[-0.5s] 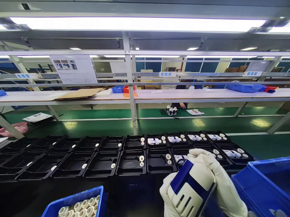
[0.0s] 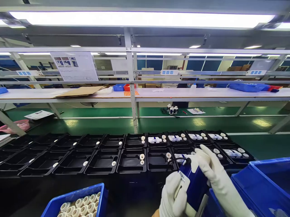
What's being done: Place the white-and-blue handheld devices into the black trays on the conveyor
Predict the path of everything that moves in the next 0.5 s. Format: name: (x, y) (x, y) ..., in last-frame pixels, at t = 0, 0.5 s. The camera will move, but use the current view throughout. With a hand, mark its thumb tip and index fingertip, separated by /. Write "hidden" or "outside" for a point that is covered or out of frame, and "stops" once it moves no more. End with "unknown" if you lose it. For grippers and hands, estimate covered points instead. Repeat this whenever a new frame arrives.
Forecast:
left hand: (186, 200)/(182, 194) (202, 212)/(194, 187)
right hand: (198, 158)/(198, 147) (204, 157)/(195, 157)

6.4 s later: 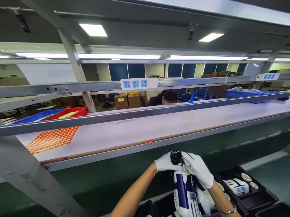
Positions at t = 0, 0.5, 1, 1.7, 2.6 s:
bunch of white-and-blue devices with black cords: (188, 190) outside hidden hidden hidden
left hand: (184, 172)/(183, 162) (240, 182)/(227, 164) unknown

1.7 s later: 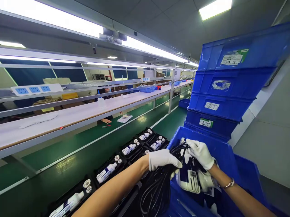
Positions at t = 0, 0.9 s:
bunch of white-and-blue devices with black cords: (187, 172) (190, 177)
left hand: (181, 168)/(177, 170) (169, 181)/(170, 169)
right hand: (185, 140)/(184, 145) (175, 154)/(175, 161)

